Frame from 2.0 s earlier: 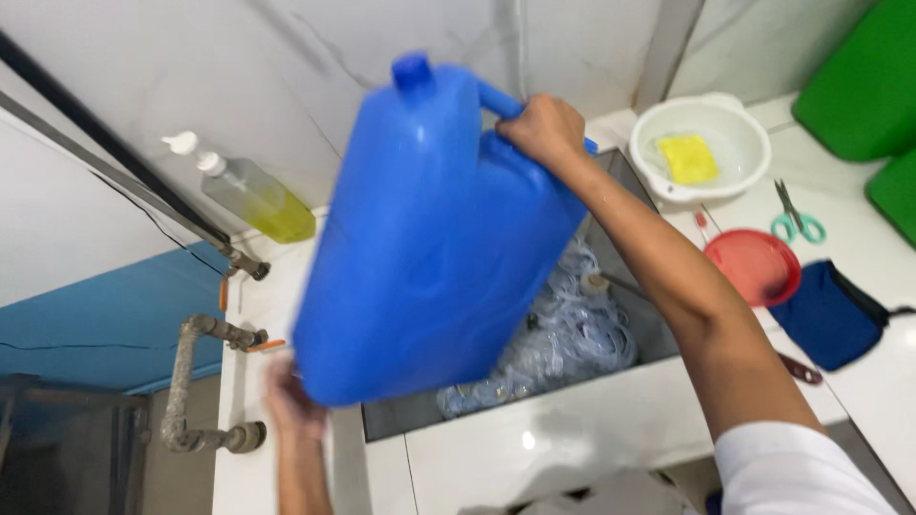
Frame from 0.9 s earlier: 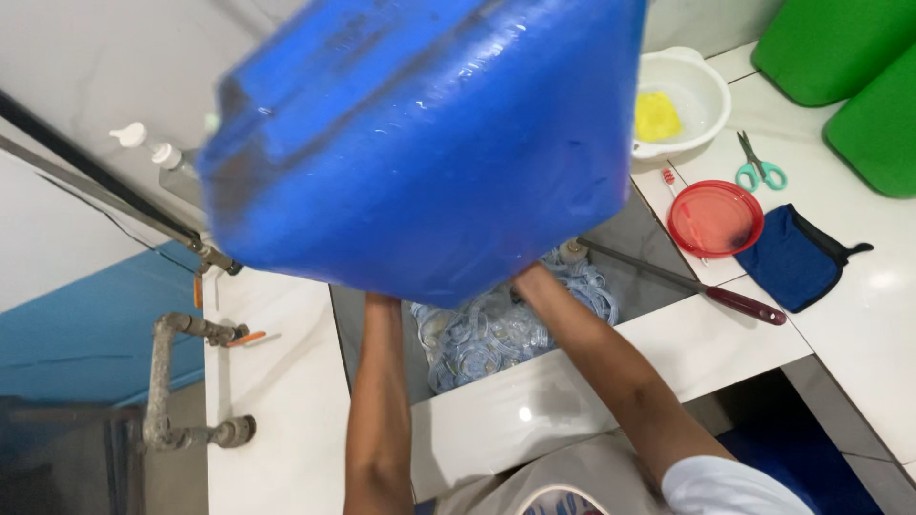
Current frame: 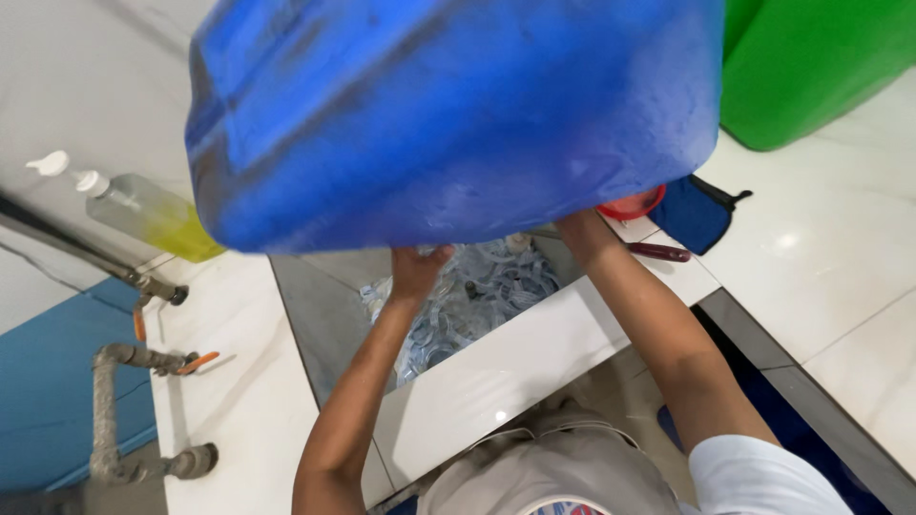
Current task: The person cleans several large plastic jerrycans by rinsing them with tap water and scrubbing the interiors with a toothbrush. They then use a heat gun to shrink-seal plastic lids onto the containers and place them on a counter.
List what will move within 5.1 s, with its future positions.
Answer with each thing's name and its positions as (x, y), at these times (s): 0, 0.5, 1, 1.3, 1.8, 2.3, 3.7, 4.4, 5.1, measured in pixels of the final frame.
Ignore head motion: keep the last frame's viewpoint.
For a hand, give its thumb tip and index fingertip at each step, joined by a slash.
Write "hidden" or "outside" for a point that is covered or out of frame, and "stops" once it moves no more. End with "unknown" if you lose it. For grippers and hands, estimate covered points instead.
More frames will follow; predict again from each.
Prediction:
blue plastic jerrycan: (458, 114) (822, 86) outside outside outside outside outside stops
red screw lid: (633, 202) (633, 202) (633, 202) (633, 202) (633, 202) (633, 202) outside outside outside
left hand: (456, 248)/(421, 211) (633, 204)/(607, 141) outside outside (866, 240)/outside (813, 242)/(818, 249) outside outside outside
right hand: (539, 134)/(518, 132) (820, 170)/(787, 149) outside outside outside outside outside outside outside

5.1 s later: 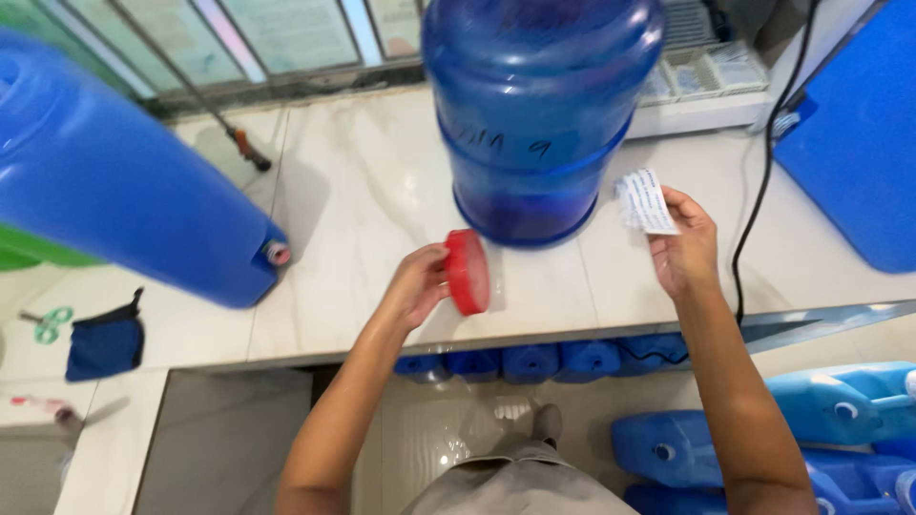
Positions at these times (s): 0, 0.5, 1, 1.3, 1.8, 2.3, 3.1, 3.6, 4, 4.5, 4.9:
red screw lid: (467, 272) (416, 285) (368, 277) (382, 290) (409, 283) (409, 273) (369, 216) (372, 180) (370, 176) (355, 197) (352, 208)
large printed shrink-seal band: (646, 202) (452, 276) (402, 278) (407, 278) (414, 264) (417, 254) (376, 215) (375, 185) (371, 177) (360, 189) (354, 200)
red and black heat gun: hidden hidden hidden hidden hidden hidden hidden outside (595, 53) (563, 256) (540, 283)
left hand: (443, 250)/(453, 250) (416, 251)/(445, 251) (357, 260)/(365, 251) (362, 270)/(375, 256) (394, 281)/(407, 269) (397, 276)/(412, 255) (359, 205)/(362, 198) (359, 173)/(361, 166) (353, 164)/(357, 158) (333, 183)/(335, 179) (327, 191)/(331, 186)
right hand: (654, 207)/(654, 186) (469, 279)/(457, 254) (466, 285)/(447, 259) (467, 276)/(452, 239) (461, 257)/(458, 209) (455, 247)/(452, 204) (731, 26)/(725, 13) outside unknown

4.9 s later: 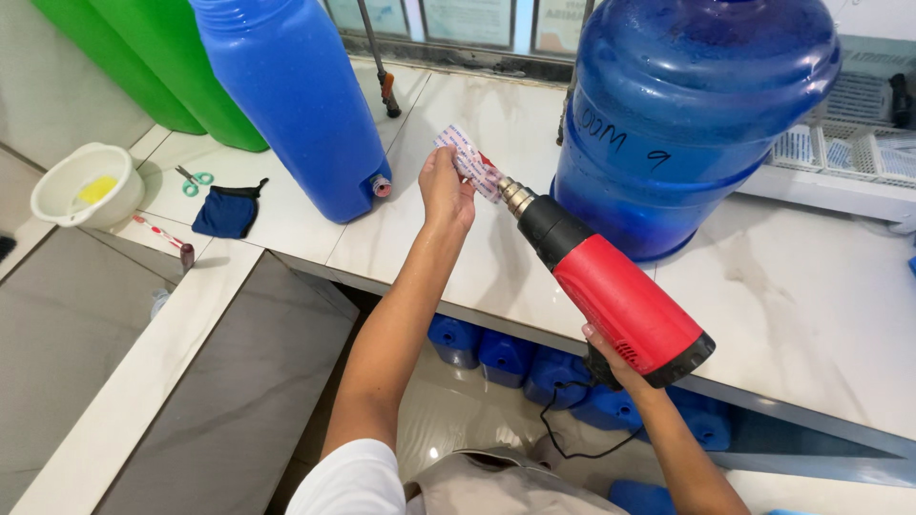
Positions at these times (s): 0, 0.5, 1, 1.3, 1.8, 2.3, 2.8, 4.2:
red screw lid: (471, 163) (477, 162) (455, 179) (450, 184) (453, 178) (446, 170) (465, 144) (428, 197)
large printed shrink-seal band: (469, 163) (470, 178) (415, 184) (408, 186) (437, 181) (444, 163) (494, 116) (427, 220)
red and black heat gun: (613, 290) (632, 297) (647, 264) (644, 250) (626, 240) (617, 285) (654, 268) outside
left hand: (450, 147)/(455, 145) (433, 145)/(441, 146) (404, 163)/(422, 162) (400, 170)/(413, 167) (420, 164)/(433, 164) (409, 164)/(431, 156) (494, 193)/(495, 169) (520, 229)/(522, 219)
right hand: (586, 328)/(595, 315) (605, 334)/(604, 319) (629, 310)/(614, 301) (631, 298)/(611, 294) (610, 292)/(595, 281) (597, 325)/(608, 305) (615, 313)/(618, 295) (857, 338)/(845, 313)

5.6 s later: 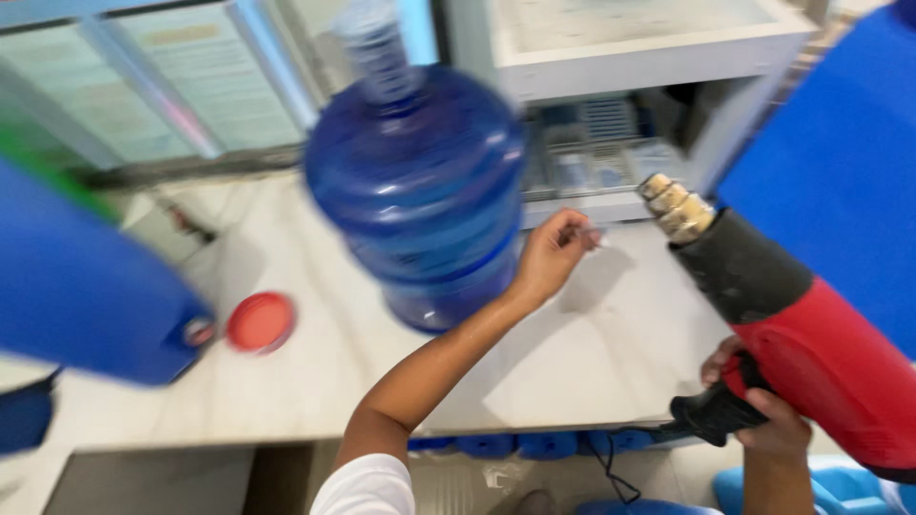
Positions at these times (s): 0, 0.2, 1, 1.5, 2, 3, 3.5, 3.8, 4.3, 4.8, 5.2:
small printed shrink-seal sleeve: (590, 233) (428, 271) outside outside outside outside outside outside outside hidden hidden
red and black heat gun: (794, 329) (651, 302) (205, 121) (157, 37) (122, 25) (96, 28) (65, 15) (53, 13) (29, 6) (360, 60) outside
left hand: (593, 232)/(587, 228) (421, 291)/(418, 285) outside outside outside outside outside outside outside (144, 287)/(124, 264) (348, 183)/(374, 177)
right hand: (756, 397)/(731, 355) (648, 391)/(625, 356) (274, 203)/(264, 182) (211, 102)/(210, 99) (163, 84)/(172, 85) (129, 81)/(140, 89) (103, 72)/(120, 78) (98, 70)/(115, 78) (72, 62)/(81, 60) (390, 98)/(407, 95) (680, 51)/(705, 35)

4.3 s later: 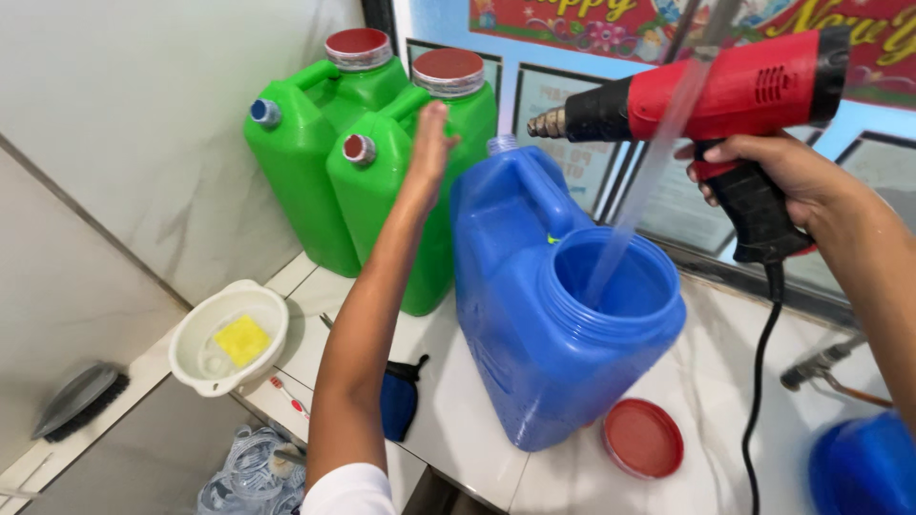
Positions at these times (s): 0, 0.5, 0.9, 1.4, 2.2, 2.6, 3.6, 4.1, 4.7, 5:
red and black heat gun: (708, 97) outside outside outside hidden hidden hidden hidden hidden hidden
round blue water bottle: (863, 469) (863, 469) (863, 469) outside outside outside hidden hidden hidden hidden
left hand: (439, 92)/(437, 86) (778, 459)/(802, 440) (857, 364)/(873, 363) (824, 371)/(841, 371) outside outside outside unknown
right hand: (712, 158)/(694, 150) outside outside outside unknown

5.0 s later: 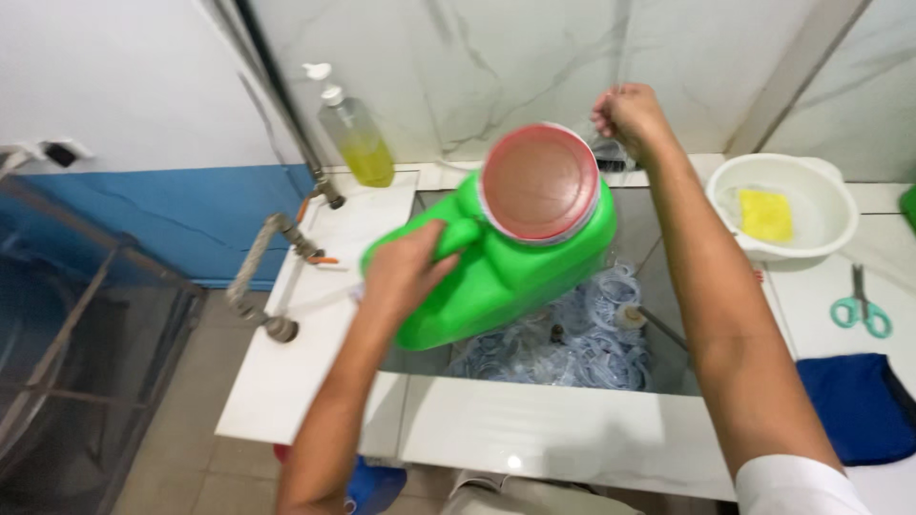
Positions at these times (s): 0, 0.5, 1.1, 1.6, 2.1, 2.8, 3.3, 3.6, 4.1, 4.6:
green plastic jerrycan: (487, 257) (551, 251) (568, 233) (564, 249) (568, 271) (580, 270) (574, 256) (571, 251) (545, 242) (587, 223)
red lid with old seal: (538, 182) (560, 185) (647, 218) (641, 217) (650, 258) (661, 248) (813, 307) (812, 323) stops
left hand: (451, 263)/(437, 233) (535, 251)/(519, 235) (614, 245)/(614, 207) (614, 256)/(600, 234) (575, 278)/(572, 260) (593, 273)/(592, 264) (545, 259)/(536, 246) (556, 252)/(541, 237) (518, 241)/(507, 234) (584, 226)/(584, 223)
right hand: (599, 106)/(591, 110) (594, 172)/(586, 182) (606, 165)/(596, 174) (606, 136)/(602, 150) (591, 264)/(603, 249) (620, 267)/(632, 224) (884, 297)/(837, 283) (832, 272)/(836, 257) (596, 184)/(589, 195) (603, 161)/(591, 171)

